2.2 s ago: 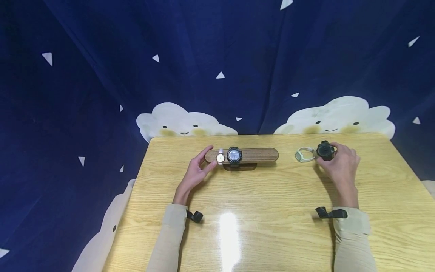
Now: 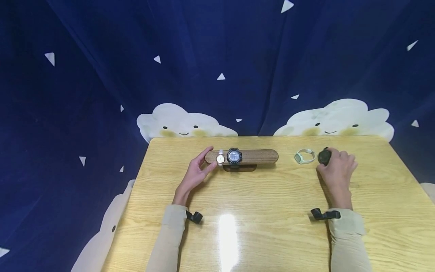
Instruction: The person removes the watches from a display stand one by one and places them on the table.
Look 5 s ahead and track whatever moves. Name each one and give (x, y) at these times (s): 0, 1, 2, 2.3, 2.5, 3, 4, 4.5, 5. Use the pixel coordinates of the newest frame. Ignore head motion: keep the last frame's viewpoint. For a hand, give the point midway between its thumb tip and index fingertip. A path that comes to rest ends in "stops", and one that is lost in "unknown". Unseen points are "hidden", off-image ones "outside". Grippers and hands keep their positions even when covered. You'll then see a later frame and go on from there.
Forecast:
right hand: (328, 158) (328, 157) (320, 151) (314, 150) (310, 150) (302, 152) (290, 153) (286, 153) (281, 154)

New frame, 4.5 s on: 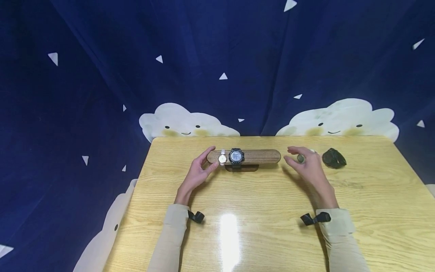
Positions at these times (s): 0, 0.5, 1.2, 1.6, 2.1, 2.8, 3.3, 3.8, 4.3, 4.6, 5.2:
right hand: (288, 153) (283, 154) (276, 155) (273, 156) stops

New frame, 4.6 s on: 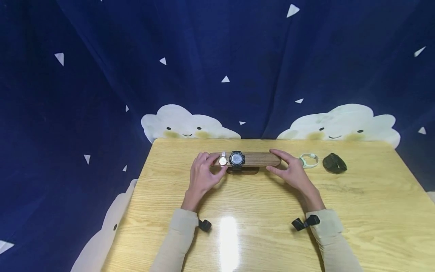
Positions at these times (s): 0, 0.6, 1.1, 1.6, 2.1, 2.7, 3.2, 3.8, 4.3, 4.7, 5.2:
small gold-rimmed watch with thin strap: (223, 160) (223, 160) (222, 161) (221, 161) (220, 161) (218, 161) (217, 161) (215, 161) (213, 161) (212, 161) (209, 162)
left hand: (225, 161) (226, 161) (225, 161) (224, 162) (223, 162) (221, 163) (219, 163) (217, 164) (216, 163) stops

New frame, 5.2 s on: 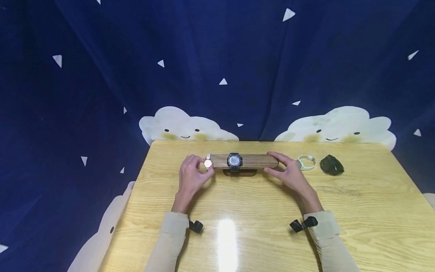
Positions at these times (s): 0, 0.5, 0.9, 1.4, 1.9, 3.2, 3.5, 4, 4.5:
small gold-rimmed watch with thin strap: (207, 163) (204, 163) (200, 162) (195, 162) (195, 163) (198, 167) stops
left hand: (210, 165) (206, 166) (202, 165) (198, 164) (198, 165) (200, 168) stops

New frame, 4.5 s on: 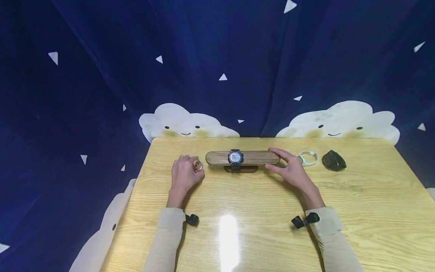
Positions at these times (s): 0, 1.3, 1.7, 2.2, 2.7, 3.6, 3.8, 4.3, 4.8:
left hand: (201, 164) (214, 154) (218, 156) (221, 157) (228, 159) (237, 161) stops

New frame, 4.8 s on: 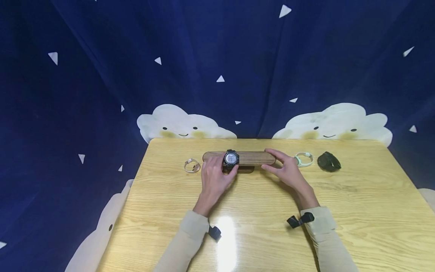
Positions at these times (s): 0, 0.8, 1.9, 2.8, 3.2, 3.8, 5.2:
black digital sports watch with light face: (231, 159) (227, 159) (221, 158) (217, 158) (214, 158) (209, 158) (204, 158)
left hand: (233, 159) (230, 160) (223, 159) (219, 160) (217, 159) (212, 158) (206, 159)

